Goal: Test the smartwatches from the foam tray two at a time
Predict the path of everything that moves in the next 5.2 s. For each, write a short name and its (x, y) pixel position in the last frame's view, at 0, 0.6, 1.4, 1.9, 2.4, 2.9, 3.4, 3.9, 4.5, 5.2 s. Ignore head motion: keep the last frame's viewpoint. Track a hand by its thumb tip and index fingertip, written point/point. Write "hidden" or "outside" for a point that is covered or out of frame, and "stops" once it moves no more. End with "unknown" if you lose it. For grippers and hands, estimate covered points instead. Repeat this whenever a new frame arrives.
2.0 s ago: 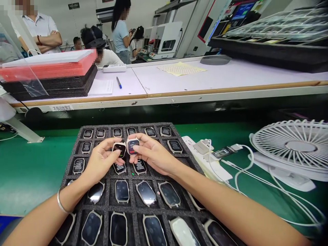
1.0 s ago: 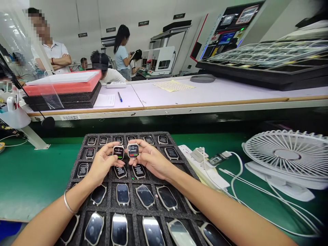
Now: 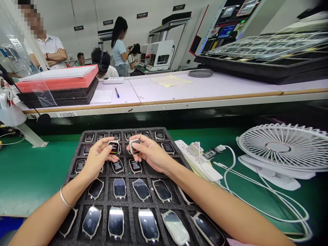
silver square smartwatch: (114, 148) (153, 158) (155, 166) (155, 166) (155, 166) (155, 166) hidden hidden hidden hidden
silver square smartwatch: (135, 146) (173, 145) (173, 165) (173, 165) (173, 165) (173, 165) (173, 165) hidden hidden hidden
silver square smartwatch: hidden hidden (73, 193) (73, 191) (72, 172) (113, 137) (113, 144) stops
silver square smartwatch: (95, 189) (95, 189) (95, 189) (93, 188) (110, 166) (128, 139) (126, 146) stops
left hand: (115, 145)/(113, 139) (158, 170)/(153, 153) (85, 165)/(83, 163) (79, 189)/(76, 185) (83, 171)/(86, 159) (120, 140)/(118, 132) (121, 147)/(117, 139) stops
right hand: (131, 143)/(130, 140) (177, 157)/(167, 136) (174, 180)/(161, 166) (88, 196)/(98, 180) (102, 174)/(106, 168) (129, 141)/(123, 130) (130, 147)/(121, 141) (130, 149)/(122, 139) stops

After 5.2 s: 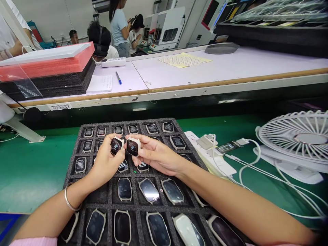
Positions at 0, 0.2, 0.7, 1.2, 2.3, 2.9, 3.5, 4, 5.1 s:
silver square smartwatch: (117, 146) (117, 145) (117, 146) (118, 146) (123, 142) (124, 146) (117, 145) stops
silver square smartwatch: (133, 147) (133, 147) (133, 146) (133, 147) (139, 141) (140, 143) (136, 145) (135, 146) (135, 148)
left hand: (125, 148)/(120, 138) (125, 148)/(120, 137) (126, 148)/(121, 138) (125, 149)/(121, 138) (123, 140)/(121, 132) (126, 147)/(122, 138) stops
right hand: (138, 152)/(126, 138) (137, 152)/(126, 138) (138, 151)/(127, 138) (137, 152)/(127, 138) (139, 139)/(133, 131) (138, 146)/(132, 134) (139, 150)/(131, 136) (138, 150)/(128, 137) (138, 152)/(127, 139)

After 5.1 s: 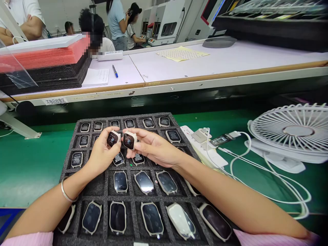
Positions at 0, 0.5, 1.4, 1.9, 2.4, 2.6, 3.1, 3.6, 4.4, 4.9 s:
silver square smartwatch: (113, 139) (113, 138) (112, 138) (113, 138) (113, 139) (113, 136) (118, 137) (120, 140) (119, 141) (121, 143)
silver square smartwatch: (130, 140) (129, 140) (130, 140) (130, 140) (131, 141) (131, 136) (134, 136) (134, 137) stops
right hand: (133, 144)/(123, 132) (133, 144)/(123, 133) (134, 144)/(124, 132) (134, 144)/(124, 132) (134, 145)/(125, 133) (134, 137)/(125, 128) (136, 136)/(130, 128) (133, 141)/(129, 130) (132, 145)/(128, 131) (131, 142)/(130, 132)

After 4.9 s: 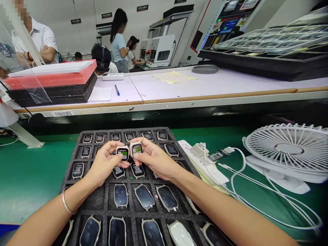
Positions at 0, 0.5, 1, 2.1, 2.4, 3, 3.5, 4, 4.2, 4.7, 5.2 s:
silver square smartwatch: (122, 154) (122, 155) (121, 153) (118, 147) (115, 148) (131, 200) (128, 191) (115, 145) (114, 145) (117, 146) (121, 149)
silver square smartwatch: (136, 150) (136, 151) (135, 150) (134, 145) (134, 144) (132, 148) (138, 156) (137, 150) (137, 148) stops
left hand: (126, 153)/(121, 146) (123, 154)/(122, 147) (123, 152)/(121, 146) (123, 154)/(116, 138) (125, 154)/(116, 139) outside/(142, 179) (130, 220)/(144, 185) (126, 151)/(116, 136) (125, 151)/(114, 138) (124, 153)/(116, 136) (123, 153)/(120, 139)
right hand: (132, 153)/(130, 144) (133, 150)/(131, 144) (133, 157)/(130, 144) (133, 152)/(130, 137) (132, 148)/(130, 135) (131, 151)/(126, 138) (137, 168)/(131, 147) unknown

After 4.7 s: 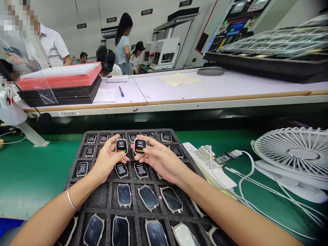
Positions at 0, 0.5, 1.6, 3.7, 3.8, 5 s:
right hand: (141, 149)/(137, 137) (141, 156)/(136, 140) (142, 156)/(136, 139) unknown

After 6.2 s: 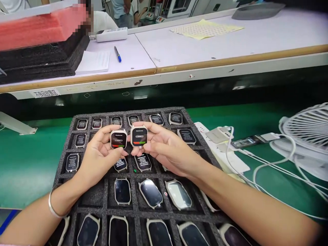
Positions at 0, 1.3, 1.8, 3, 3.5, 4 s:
silver square smartwatch: (118, 139) hidden hidden (97, 107) (87, 106) hidden
silver square smartwatch: (139, 136) hidden hidden (143, 105) (144, 107) hidden

